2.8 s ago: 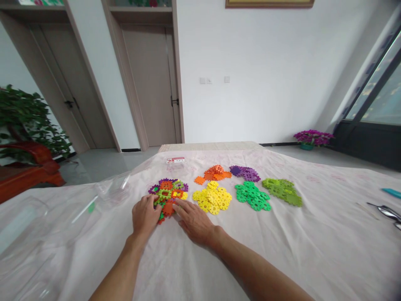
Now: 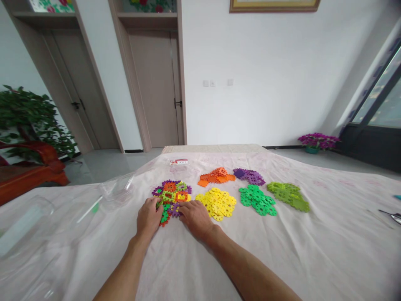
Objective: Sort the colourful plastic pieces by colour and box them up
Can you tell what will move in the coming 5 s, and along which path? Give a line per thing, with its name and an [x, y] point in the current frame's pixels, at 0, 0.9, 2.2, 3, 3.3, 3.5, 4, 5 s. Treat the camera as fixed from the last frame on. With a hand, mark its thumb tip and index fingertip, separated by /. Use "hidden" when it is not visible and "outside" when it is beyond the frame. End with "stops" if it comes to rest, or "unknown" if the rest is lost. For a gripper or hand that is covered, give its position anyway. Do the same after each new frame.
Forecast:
purple square piece: [176, 209] [205, 184] [246, 177] stops
yellow gear piece: hidden [176, 209] [176, 209] [172, 214] [171, 214] [177, 211] [189, 203] hidden
right hand: [179, 217]/[179, 213] [210, 183]/[206, 184] [183, 218]/[176, 206] [176, 219]/[177, 220] [173, 222]/[170, 210] [173, 221]/[172, 221] [192, 202]/[188, 200] [179, 212]/[179, 209]

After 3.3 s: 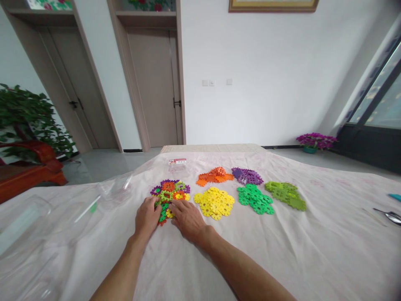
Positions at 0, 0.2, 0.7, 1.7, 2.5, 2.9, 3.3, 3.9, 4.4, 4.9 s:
yellow gear piece: [170, 213] [175, 210] [187, 203] hidden [188, 204] stops
solid lime green square piece: [180, 213] [180, 213] [180, 213] [180, 213] [180, 213] [180, 213] [177, 217] [188, 200] [243, 177] [313, 197]
orange square frame piece: [179, 196] [179, 196] [179, 196] [179, 196] [202, 174] [204, 169] stops
right hand: [171, 221]/[168, 209] [172, 220]/[171, 220] [191, 201]/[186, 199] [177, 211]/[178, 208] [204, 187]/[205, 177] [185, 205]/[181, 200] [177, 224]/[180, 218] [192, 196]/[193, 202] [248, 178]/[247, 178] [244, 180]/[244, 176]

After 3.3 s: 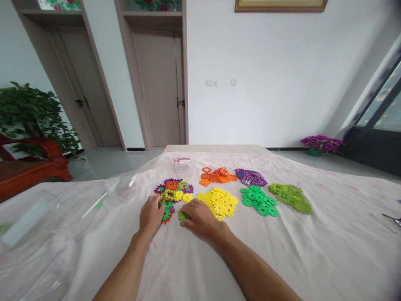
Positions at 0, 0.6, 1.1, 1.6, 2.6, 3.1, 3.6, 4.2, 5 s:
solid lime green square piece: [183, 216] [193, 199] [247, 179] [319, 200] stops
lime green square frame piece: [170, 195] [170, 195] [170, 195] [170, 195] [177, 200] [178, 203] [181, 208] [186, 205] [241, 175]
right hand: [181, 223]/[183, 217] [195, 196]/[197, 201] [252, 179]/[251, 180] [248, 181]/[248, 177] [203, 203]/[195, 200] [190, 220]/[179, 205] [185, 221]/[179, 211] [193, 204]/[187, 204] [245, 177]/[243, 174]

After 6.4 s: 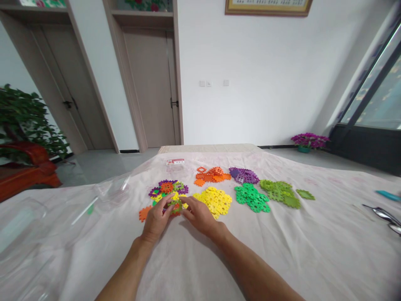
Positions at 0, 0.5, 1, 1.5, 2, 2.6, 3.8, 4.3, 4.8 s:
small lime green frame piece: [177, 206] [193, 193] [266, 184] hidden hidden hidden hidden hidden hidden
perforated orange square piece: [175, 212] [175, 212] [175, 212] [175, 212] [175, 210] [181, 205] hidden hidden hidden
left hand: [172, 205]/[174, 195] [167, 203]/[170, 194] [158, 204]/[159, 197] [159, 202]/[161, 196] [160, 203]/[163, 199] [161, 204]/[165, 201] stops
right hand: [184, 211]/[178, 201] [200, 194]/[199, 196] [260, 180]/[264, 183] [210, 188]/[207, 184] [179, 216]/[176, 214] [184, 204]/[185, 212] [192, 204]/[189, 205] [180, 207]/[181, 198] [188, 201]/[185, 201]

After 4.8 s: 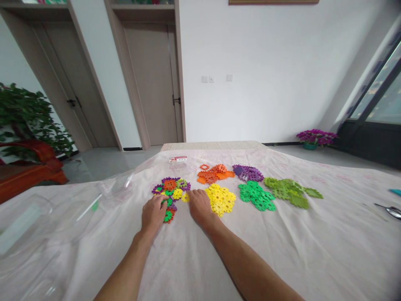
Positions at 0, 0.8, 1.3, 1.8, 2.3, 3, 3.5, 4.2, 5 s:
yellow gear piece: [185, 197] [190, 193] [212, 187] hidden hidden hidden hidden hidden hidden
yellow gear piece: [177, 194] [177, 194] [177, 194] [177, 194] [177, 194] [182, 196] [182, 196] [205, 184] hidden
left hand: [164, 202]/[169, 199] [165, 202]/[169, 199] [164, 202]/[169, 200] [169, 201]/[171, 197] [171, 203]/[174, 196] [175, 204]/[179, 196] [175, 203]/[179, 196] [156, 195]/[161, 195] [166, 202]/[168, 200]
right hand: [191, 199]/[188, 198] [192, 195]/[189, 188] [215, 185]/[210, 181] [188, 203]/[183, 191] [185, 205]/[182, 190] [183, 202]/[184, 200] [182, 201]/[184, 199] [210, 185]/[206, 179] [166, 225]/[166, 211]

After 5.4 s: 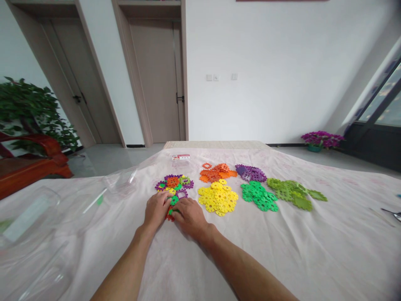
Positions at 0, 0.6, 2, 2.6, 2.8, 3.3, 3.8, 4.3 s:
green gear piece: [171, 212] [177, 205] [227, 181] [238, 190] stops
right hand: [173, 211]/[174, 214] [181, 206]/[182, 205] [233, 179]/[229, 178] [207, 190]/[200, 189] [200, 196]/[194, 194] [195, 199]/[194, 201] [194, 202]/[192, 200] [193, 203]/[191, 201]

